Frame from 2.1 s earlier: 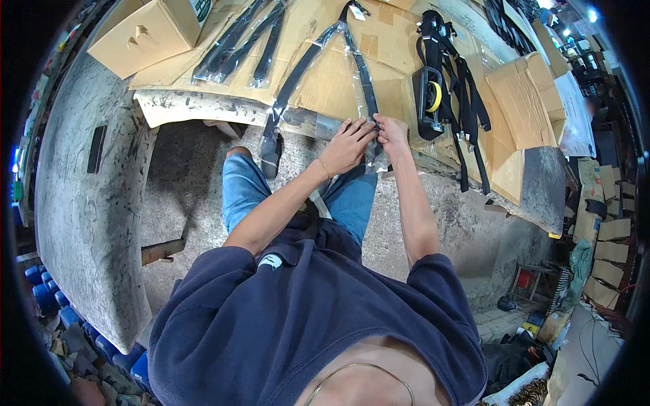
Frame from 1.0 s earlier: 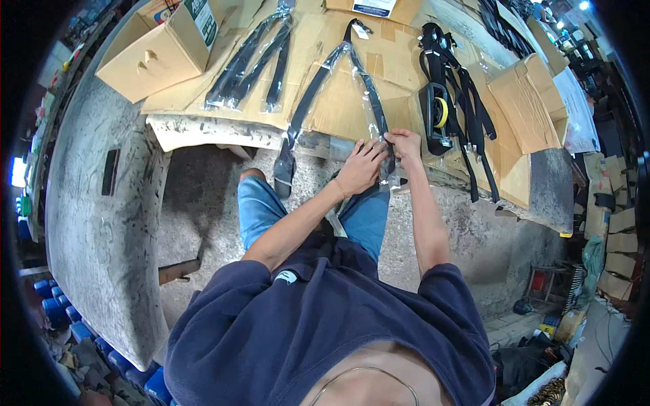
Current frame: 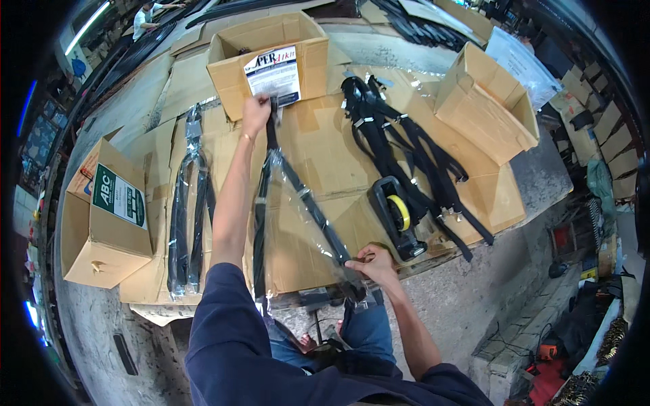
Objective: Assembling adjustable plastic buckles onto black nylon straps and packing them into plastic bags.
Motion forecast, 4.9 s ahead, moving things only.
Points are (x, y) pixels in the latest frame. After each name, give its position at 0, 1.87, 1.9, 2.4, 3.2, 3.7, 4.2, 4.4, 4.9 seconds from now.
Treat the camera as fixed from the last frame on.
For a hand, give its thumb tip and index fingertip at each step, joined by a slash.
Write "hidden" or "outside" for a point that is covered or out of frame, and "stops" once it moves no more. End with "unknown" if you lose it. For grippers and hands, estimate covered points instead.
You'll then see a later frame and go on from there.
black Y-shaped strap in clear sleeves with hanger and tag: (276, 162) (277, 132) (276, 133) (276, 138) (275, 134) (278, 133) (278, 132) (278, 134) (269, 151)
left hand: (268, 102)/(269, 101) (270, 336)/(272, 338) (271, 338)/(273, 339) (269, 345)/(272, 346) (242, 258)/(252, 269) (264, 275)/(264, 268) (258, 272)/(260, 262) (261, 275)/(264, 259) (261, 274)/(265, 259)
right hand: (348, 265)/(359, 258) (257, 211)/(261, 185) (257, 211)/(261, 185) (251, 262)/(245, 244) (264, 266)/(263, 261) (267, 250)/(273, 244) (267, 252)/(279, 237) (270, 253)/(279, 237) (275, 303)/(274, 295)

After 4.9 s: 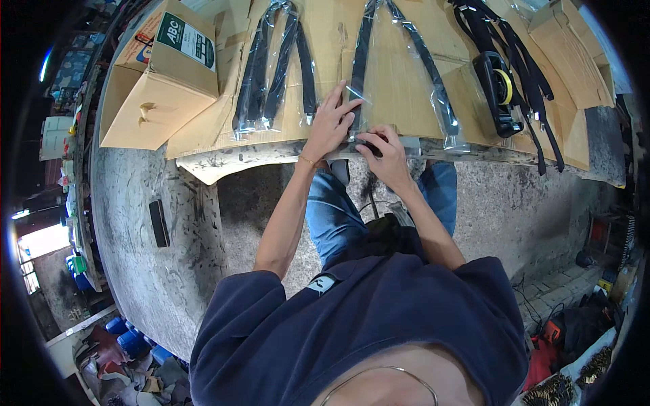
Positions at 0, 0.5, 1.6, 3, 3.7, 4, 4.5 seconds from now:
black Y-shaped strap in clear sleeves with hanger and tag: (372, 10) (374, 5) (381, 0) stops
right hand: (361, 149)/(363, 139) (360, 145)/(362, 140) (508, 117)/(506, 118) (521, 149)/(528, 130) (369, 71)/(371, 74) (363, 75)/(364, 75) (361, 77)/(364, 70)

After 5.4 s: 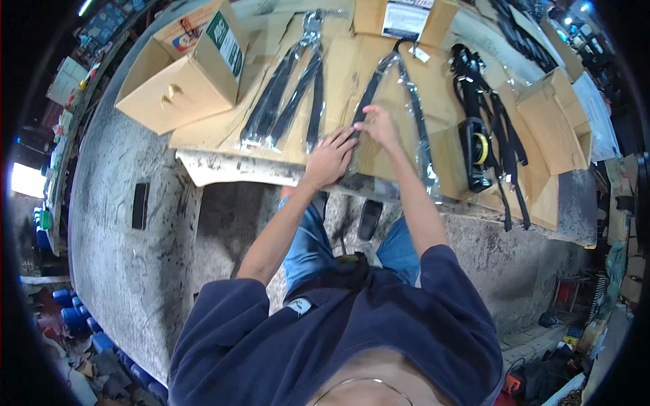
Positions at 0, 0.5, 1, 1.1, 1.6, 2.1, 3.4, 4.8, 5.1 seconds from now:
black Y-shaped strap in clear sleeves with hanger and tag: (394, 59) (394, 59) (388, 70) (388, 66) (436, 11) (480, 29) (448, 158) (410, 176) (419, 188)
left hand: (351, 153)/(357, 143) (349, 156)/(348, 136) (351, 166)/(345, 142) (349, 165)/(343, 141) (341, 148)/(333, 132) outside (433, 113)/(434, 92) (419, 67)/(415, 51) (419, 95)/(414, 74)
right hand: (355, 127)/(365, 113) (358, 118)/(362, 110) (390, 55)/(398, 55) (391, 49)/(398, 49) outside outside (486, 63)/outside (431, 81)/(436, 54) (434, 107)/(429, 81)

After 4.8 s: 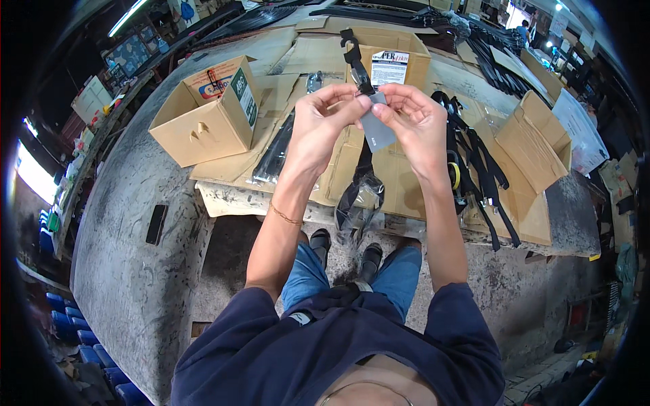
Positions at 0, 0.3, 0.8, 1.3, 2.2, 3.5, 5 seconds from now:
black Y-shaped strap in clear sleeves with hanger and tag: (365, 167) (372, 177) (374, 203) (388, 217) (444, 249) (457, 292) (442, 291)
small clear plastic bag: hidden hidden hidden hidden hidden (411, 230) (389, 241)
left hand: (362, 99)/(362, 91) (367, 118)/(365, 107) (362, 132)/(372, 123) (376, 168)/(381, 148) (431, 208)/(433, 183) (406, 235)/(410, 228) (391, 231)/(389, 232)
right hand: (374, 108)/(378, 92) (378, 124)/(376, 110) (377, 161)/(368, 157) (389, 173)/(385, 173) (474, 232)/(472, 221) (485, 286)/(478, 281) (464, 285)/(460, 281)

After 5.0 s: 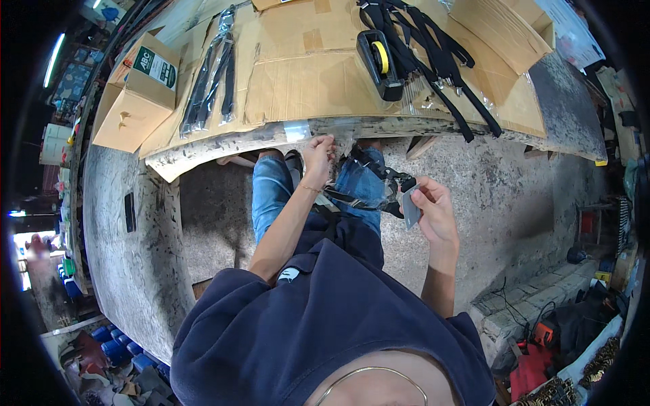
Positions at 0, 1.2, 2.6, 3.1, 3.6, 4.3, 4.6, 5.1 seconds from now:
black Y-shaped strap in clear sleeves with hanger and tag: (386, 201) (352, 190) (284, 167) (290, 166) stops
small clear plastic bag: (333, 148) (291, 136) (264, 133) (269, 131) (270, 134) (269, 134) (270, 135) (263, 139)
left hand: (332, 137)/(331, 138) (291, 158)/(293, 156) (260, 128)/(265, 126) (266, 130)/(273, 129) (274, 137)/(272, 137) (275, 141)/(276, 131) (273, 138)/(275, 138) (262, 133)/(274, 138)
right hand: (414, 192)/(410, 186) (376, 183)/(373, 175) (298, 166)/(299, 163) (307, 163)/(306, 157) (312, 163)/(310, 157) (314, 161)/(311, 156) (315, 162)/(313, 157) (308, 154)/(308, 142)

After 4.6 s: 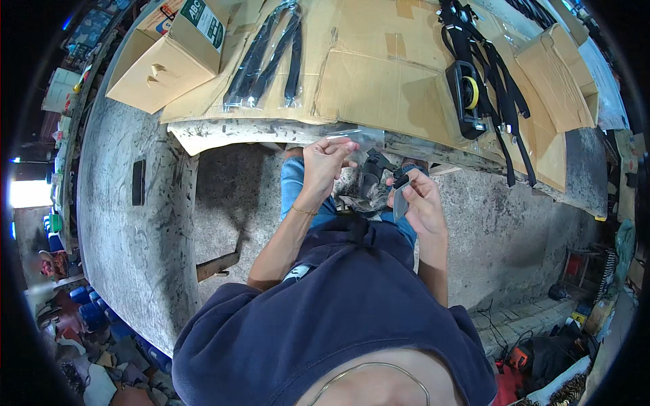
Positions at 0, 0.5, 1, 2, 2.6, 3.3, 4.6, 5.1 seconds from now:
black Y-shaped strap in clear sleeves with hanger and tag: (380, 187) (378, 188) (374, 186) (379, 187) (376, 193) (369, 188) (375, 187) (368, 181)
small clear plastic bag: (348, 139) (343, 143) (349, 166) (358, 140) (350, 150) (358, 144) (349, 146) (347, 128)
left hand: (352, 144)/(351, 142) (345, 136)/(356, 145) (344, 140)/(350, 161) (343, 138)/(346, 138) (332, 131)/(337, 137) (361, 152)/(361, 145) (368, 172)/(362, 176) (365, 160)/(361, 165)
right hand: (406, 187)/(401, 180) (400, 177)/(398, 163) (386, 170)/(381, 160) (387, 185)/(390, 157) (380, 204)/(375, 173) (376, 189)/(384, 161) (372, 182)/(394, 164) (374, 182)/(373, 174)

